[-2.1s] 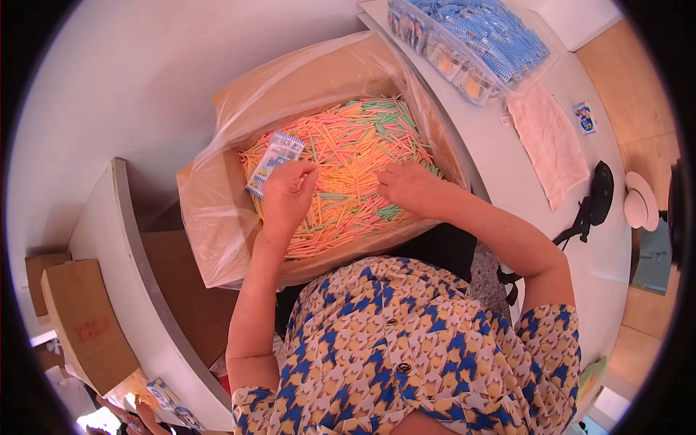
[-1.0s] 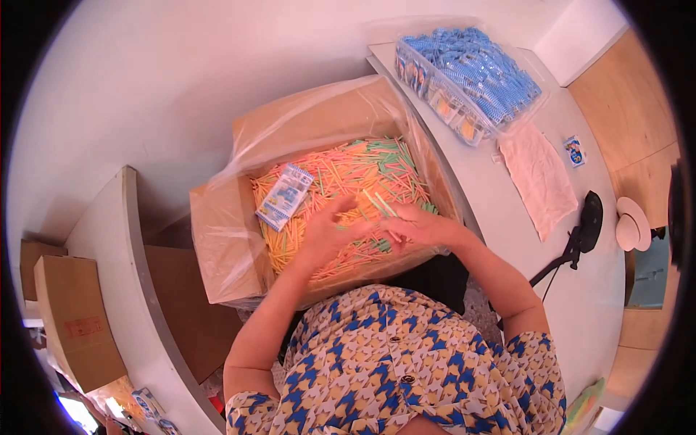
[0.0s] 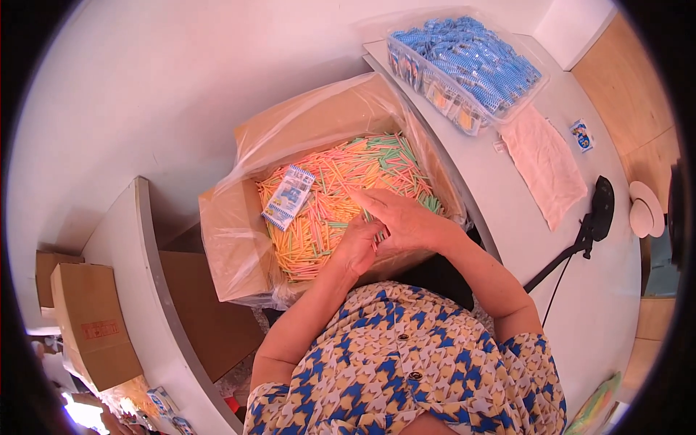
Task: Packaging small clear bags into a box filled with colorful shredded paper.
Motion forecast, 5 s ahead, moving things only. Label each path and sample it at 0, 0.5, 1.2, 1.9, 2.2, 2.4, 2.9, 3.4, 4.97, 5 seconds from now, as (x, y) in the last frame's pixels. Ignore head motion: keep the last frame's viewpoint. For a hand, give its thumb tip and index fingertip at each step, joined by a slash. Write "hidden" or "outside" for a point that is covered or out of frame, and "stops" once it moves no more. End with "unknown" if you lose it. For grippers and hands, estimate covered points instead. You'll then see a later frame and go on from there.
bunch of colorful sticks: (372, 225) (372, 213) (391, 217) hidden hidden hidden hidden hidden (390, 196) (391, 193)
left hand: (384, 213)/(390, 205) (394, 218)/(388, 202) (397, 241)/(392, 221) (283, 180)/(277, 169) (278, 179)/(270, 175) (283, 179)/(279, 173) (350, 205)/(357, 187) (355, 200)/(356, 197) (380, 216)/(385, 210) (379, 214)/(385, 208)
right hand: (376, 248)/(356, 200) (377, 234)/(376, 208) (382, 212)/(392, 216) (373, 209)/(371, 190) (377, 205)/(375, 192) (374, 201)/(375, 191) (369, 208)/(374, 198) (371, 214)/(371, 191) (377, 187)/(394, 188) (380, 187)/(394, 186)

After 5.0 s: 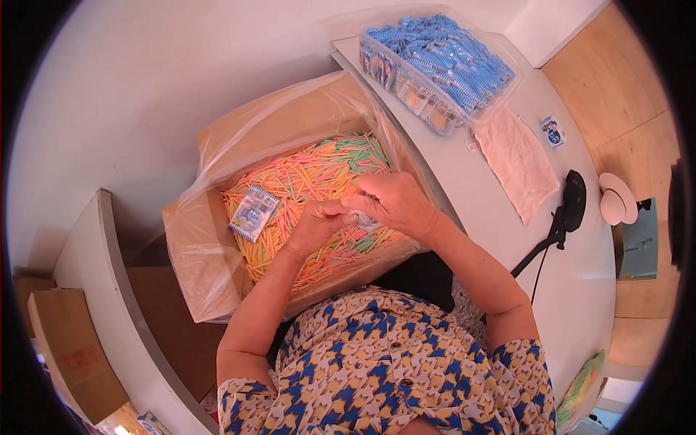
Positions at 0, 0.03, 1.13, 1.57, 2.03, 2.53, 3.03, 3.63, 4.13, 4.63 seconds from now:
small clear bag with blue print: (367, 221) (366, 219) (532, 157) stops
bunch of colorful sticks: hidden hidden hidden hidden hidden (338, 199) (316, 196) (324, 197) (332, 195) (308, 183)
left hand: (355, 221)/(361, 214) (355, 219)/(360, 213) (297, 182)/(299, 174) (296, 174)/(295, 166) (300, 171)/(301, 165) (340, 189)/(355, 190) (313, 173)/(335, 172) (316, 177)/(330, 173) (344, 185)/(350, 186) (319, 173)/(325, 182)
right hand: (354, 194)/(372, 193) (357, 193)/(372, 191) (499, 172)/(499, 164) (353, 220)/(352, 215) (361, 212)/(363, 207) (333, 200)/(340, 212) (333, 213)/(336, 222) (333, 181)/(331, 179) (332, 199)/(323, 155) (345, 213)/(339, 189)

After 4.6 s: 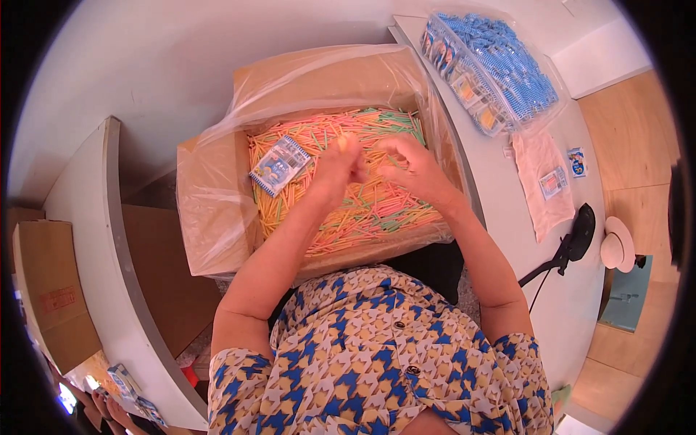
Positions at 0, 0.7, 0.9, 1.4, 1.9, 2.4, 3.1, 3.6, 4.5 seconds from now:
bunch of colorful sticks: (346, 148) (358, 162) (364, 175) (368, 191) (386, 208) (379, 203) (380, 219) (407, 212) (412, 183)
small clear bag with blue print: hidden hidden hidden hidden hidden (286, 161) (339, 172) (383, 182) (395, 194)
left hand: (360, 140)/(363, 151) (371, 156)/(375, 168) (373, 159)/(385, 167) (378, 185)/(384, 174) (321, 184)/(315, 162) (276, 167)/(266, 137) (331, 177)/(331, 166) (369, 180)/(374, 176) (382, 198)/(389, 191)
right hand: (380, 187)/(378, 161) (396, 186)/(401, 189) (374, 182)/(378, 176) (368, 202)/(370, 170) (381, 186)/(391, 194) (376, 197)/(383, 202) (375, 199)/(383, 201) (400, 201)/(407, 199) (406, 161)/(418, 168)

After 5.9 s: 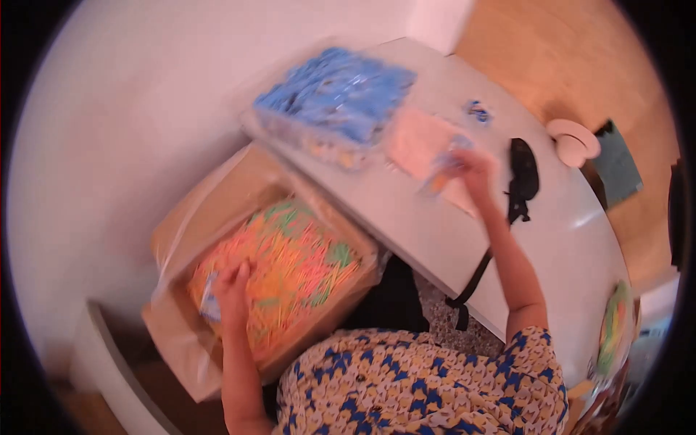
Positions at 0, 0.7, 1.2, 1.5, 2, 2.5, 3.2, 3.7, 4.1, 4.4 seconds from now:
small clear bag with blue print: (440, 176) (459, 167) stops
bunch of colorful sticks: hidden hidden hidden hidden hidden (256, 239) (251, 232) (274, 211) (263, 244) (272, 224)
left hand: (246, 266)/(251, 260) (240, 257)/(240, 250) (213, 255)/(212, 249) (220, 254)/(216, 248) (227, 252)/(224, 246) (228, 253)/(228, 246) (262, 256)/(266, 254) (265, 256)/(271, 268) stops
right hand: (445, 172)/(442, 161) (300, 270)/(298, 268) (268, 228)/(261, 222) (269, 226)/(264, 220) (277, 218)/(274, 214) (254, 245)/(262, 252) (242, 224)/(241, 236) (265, 207)/(259, 217) (255, 246)/(257, 252) (262, 231)/(263, 239)

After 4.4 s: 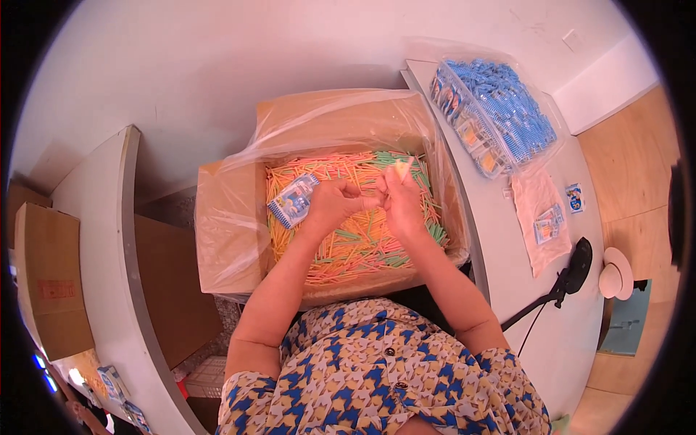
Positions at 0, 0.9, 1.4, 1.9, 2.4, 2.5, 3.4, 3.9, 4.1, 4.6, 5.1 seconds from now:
bunch of colorful sticks: (401, 171) (391, 185) (379, 199) (372, 202) (428, 210) (427, 205) (413, 184) (416, 178) (412, 188) (363, 188) (359, 199)
small clear bag with blue print: hidden (307, 191) (301, 191) (336, 205) (375, 199) (377, 201) (384, 201) (383, 209) (393, 223) (361, 232) (361, 236)
left hand: (367, 195)/(362, 206) (300, 198)/(289, 180) (286, 192)/(278, 182) (331, 195)/(331, 193) (360, 200)/(362, 202) (363, 202)/(366, 201) (374, 205)/(376, 204) (369, 209)/(372, 208) (380, 218)/(382, 217) (356, 230)/(355, 228) (357, 227)/(350, 224)
right hand: (388, 170)/(382, 177) (376, 183)/(384, 194) (361, 205)/(370, 211) (357, 207)/(361, 203) (426, 182)/(425, 203) (429, 178)/(426, 199) (395, 173)/(390, 184) (418, 161)/(410, 180) (398, 180)/(396, 197) (351, 185)/(360, 169) (355, 200)/(367, 179)

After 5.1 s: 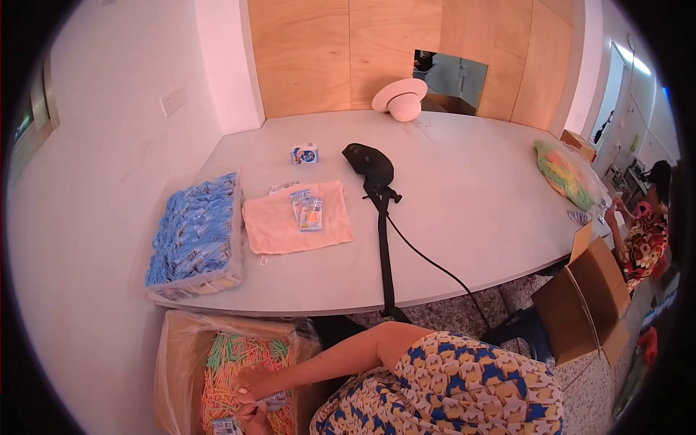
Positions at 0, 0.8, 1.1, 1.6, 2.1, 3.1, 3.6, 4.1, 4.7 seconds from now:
small clear bag with blue print: (272, 401) (248, 403) (261, 399) (257, 410) (245, 397) (250, 395) (253, 363) (305, 217) (304, 230)
left hand: (261, 404)/(260, 405) (249, 407)/(249, 397) (251, 405)/(248, 399) (262, 404)/(261, 401) (251, 402)/(249, 398) (252, 396)/(250, 391) (236, 405)/(237, 398) (219, 408)/(216, 403) (213, 412)/(208, 408)
right hand: (241, 395)/(230, 378) (255, 413)/(227, 397) (253, 404)/(229, 394) (242, 410)/(244, 396) (274, 379)/(270, 375) (228, 388)/(230, 379) (258, 354)/(244, 349) (302, 217)/(302, 207) (226, 340)/(225, 340)

